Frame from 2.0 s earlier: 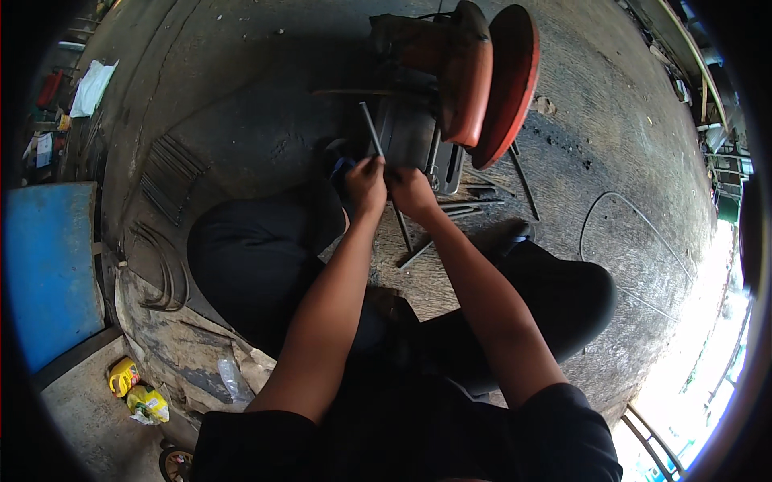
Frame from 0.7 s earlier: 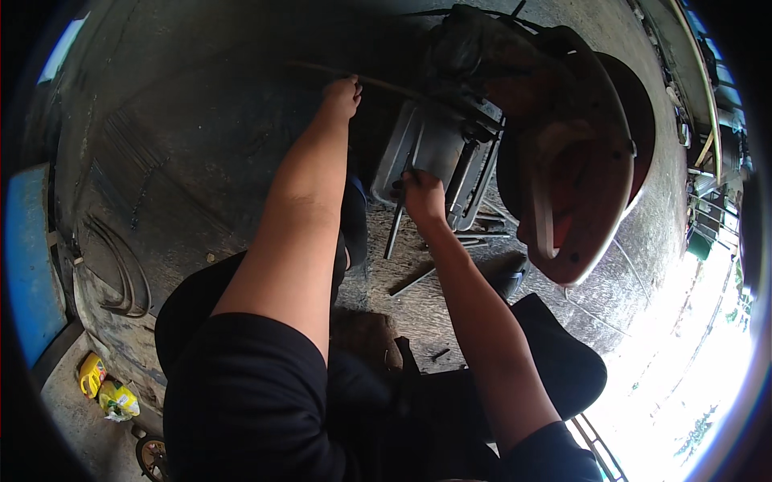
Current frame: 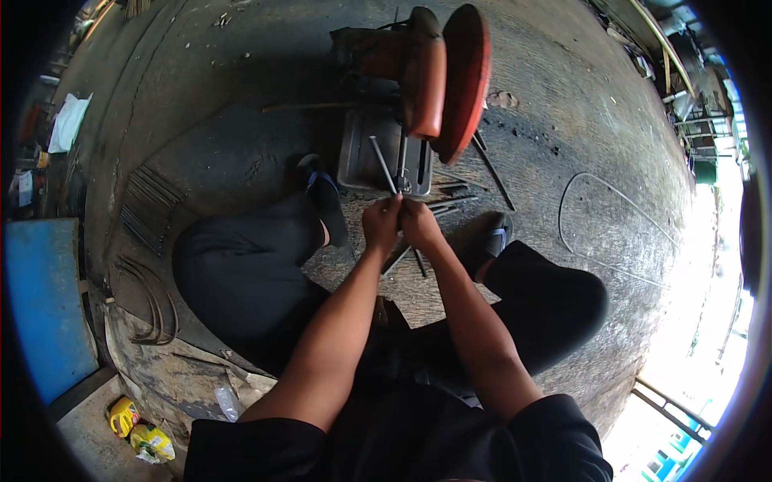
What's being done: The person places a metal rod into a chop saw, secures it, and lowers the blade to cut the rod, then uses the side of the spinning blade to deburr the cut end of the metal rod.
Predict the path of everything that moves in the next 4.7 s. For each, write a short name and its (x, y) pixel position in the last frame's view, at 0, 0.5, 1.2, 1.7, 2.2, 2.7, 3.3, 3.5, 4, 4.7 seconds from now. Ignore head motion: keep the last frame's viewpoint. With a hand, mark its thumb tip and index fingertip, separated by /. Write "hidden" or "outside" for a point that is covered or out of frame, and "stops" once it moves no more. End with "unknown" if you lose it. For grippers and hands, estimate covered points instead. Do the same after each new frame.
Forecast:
short metal rod: (399, 205) (385, 191) (374, 181) (513, 169) (442, 178) (431, 193) stops
orange chop saw: (437, 80) (437, 80) (437, 80) (448, 83) (403, 68) (396, 62) stops
left hand: (397, 196)/(398, 206) (376, 186)/(381, 188) (354, 174)/(360, 170) (485, 67)/(472, 49) (426, 67)/(406, 51) (416, 62)/(403, 48) stops
right hand: (401, 206)/(399, 209) (394, 218)/(394, 217) (414, 220)/(417, 205) (515, 170)/(499, 168) (446, 180)/(433, 185) (432, 184)/(420, 191) (428, 183)/(416, 190) (426, 182)/(416, 189) (426, 182)/(416, 192) (428, 180)/(420, 186)

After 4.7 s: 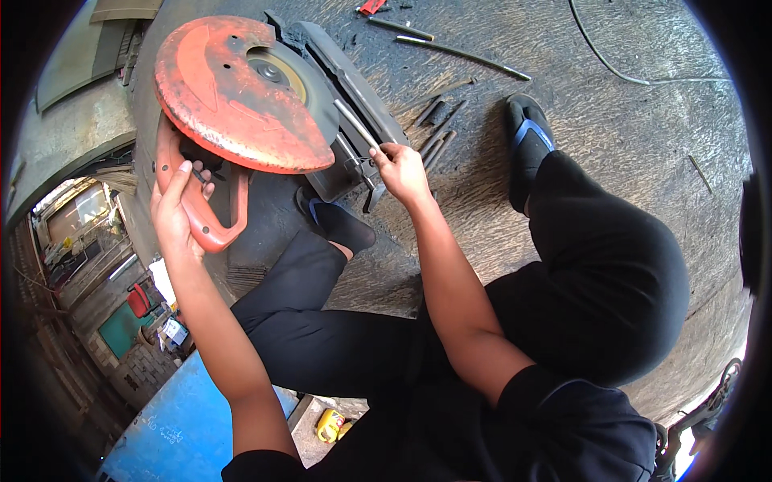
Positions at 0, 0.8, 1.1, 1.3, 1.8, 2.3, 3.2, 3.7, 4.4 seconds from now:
short metal rod: (388, 159) (390, 165) (389, 166) (390, 166) (389, 154) (392, 156) (403, 165) stops

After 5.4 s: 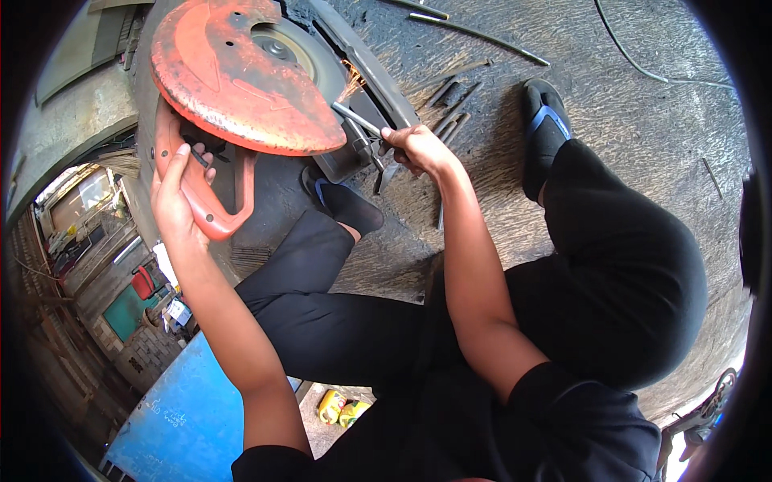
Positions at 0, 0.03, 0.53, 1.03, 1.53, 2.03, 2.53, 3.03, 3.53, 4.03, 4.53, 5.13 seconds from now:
short metal rod: (404, 147) (405, 147) (407, 148) (425, 51) (430, 46) (413, 56) (412, 60) (408, 61) (438, 40) (438, 77) (424, 86) (426, 92)
orange chop saw: (235, 89) (235, 89) (236, 86) (231, 93) (236, 108) (239, 114) (237, 114) (235, 116) (244, 111) (240, 116) stops
right hand: (383, 131)/(386, 153) (382, 131)/(386, 153) (382, 132)/(387, 150) (370, 49)/(390, 45) (392, 55)/(417, 57) (386, 71)/(393, 68) (387, 75)/(393, 71) (384, 77)/(392, 70) (410, 64)/(420, 55) (394, 73)/(412, 87) (376, 85)/(391, 93) (382, 95)/(395, 97)

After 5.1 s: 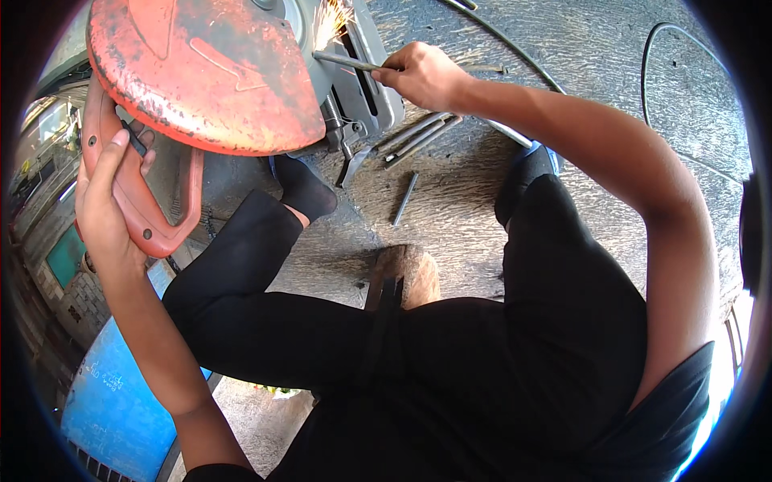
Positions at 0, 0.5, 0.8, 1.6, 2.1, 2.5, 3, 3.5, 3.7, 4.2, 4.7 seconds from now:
short metal rod: (428, 87) (425, 87) (427, 88) (417, 100) (421, 99) (423, 96) (429, 90) (419, 100) (423, 103) (451, 59) (442, 27)
right hand: (376, 77)/(388, 81) (377, 78)/(387, 81) (380, 74)/(387, 78) (370, 75)/(382, 100) (371, 83)/(388, 95) (371, 83)/(389, 92) (380, 72)/(400, 91) (368, 75)/(389, 101) (370, 84)/(391, 99) (395, 61)/(405, 47) (382, 38)/(393, 27)

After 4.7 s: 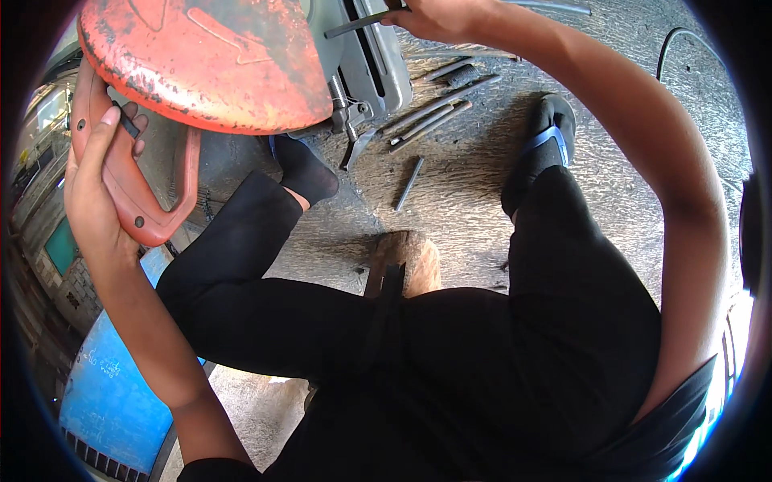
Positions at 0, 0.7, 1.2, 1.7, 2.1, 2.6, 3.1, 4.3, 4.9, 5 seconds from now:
short metal rod: (456, 7) (390, 13) (358, 21) (362, 19) (362, 23) (363, 22) (376, 22) (496, 94) (490, 48) (481, 39)
left hand: (111, 105)/(105, 81) (109, 112)/(105, 97) (109, 111)/(106, 99) (108, 110)/(105, 98) (108, 109)/(105, 99) (109, 112)/(105, 99) (111, 104)/(105, 86) (116, 107)/(121, 88) stops
right hand: (392, 15)/(404, 5) (376, 10)/outside (382, 12)/(390, 1) (387, 11)/(395, 3) (389, 13)/(393, 4) (395, 13)/(398, 6) (393, 20)/(398, 12) (491, 63)/(487, 110) (491, 1)/outside (502, 13)/outside

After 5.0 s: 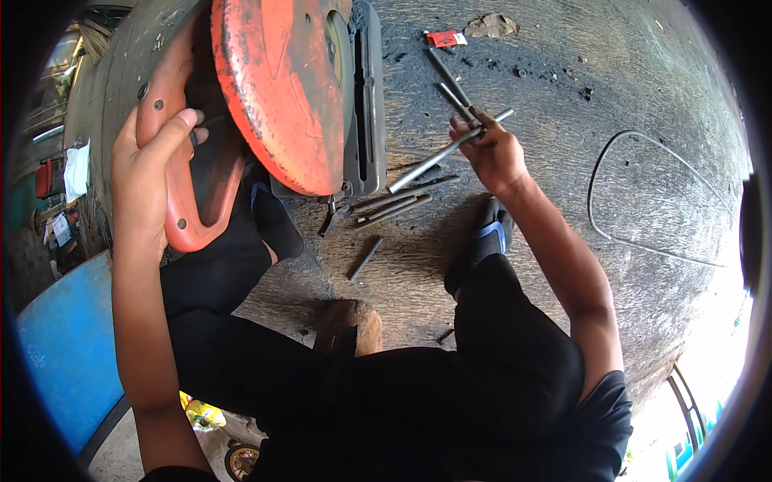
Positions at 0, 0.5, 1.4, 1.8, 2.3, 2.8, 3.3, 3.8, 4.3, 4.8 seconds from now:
short metal rod: (454, 147) (447, 132) (423, 161) (421, 173) (404, 190) (393, 194) (393, 192) (395, 191) (406, 176) (403, 181)
left hand: (187, 110)/(186, 94) (188, 111)/(186, 92) (187, 110)/(186, 91) (186, 112)/(185, 94) (177, 110)/(174, 73) (176, 105)/(169, 68) (176, 105)/(168, 69) (178, 106)/(169, 72) (181, 105)/(173, 64) (178, 109)/(170, 70)
right hand: (475, 129)/(469, 110) (429, 158)/(436, 164) (423, 157)/(414, 168) (423, 155)/(405, 169) (390, 166)/(381, 183) (375, 170)/(370, 186) (372, 170)/(373, 180) (374, 172)/(376, 173) (386, 147)/(388, 169) (384, 152)/(389, 178)

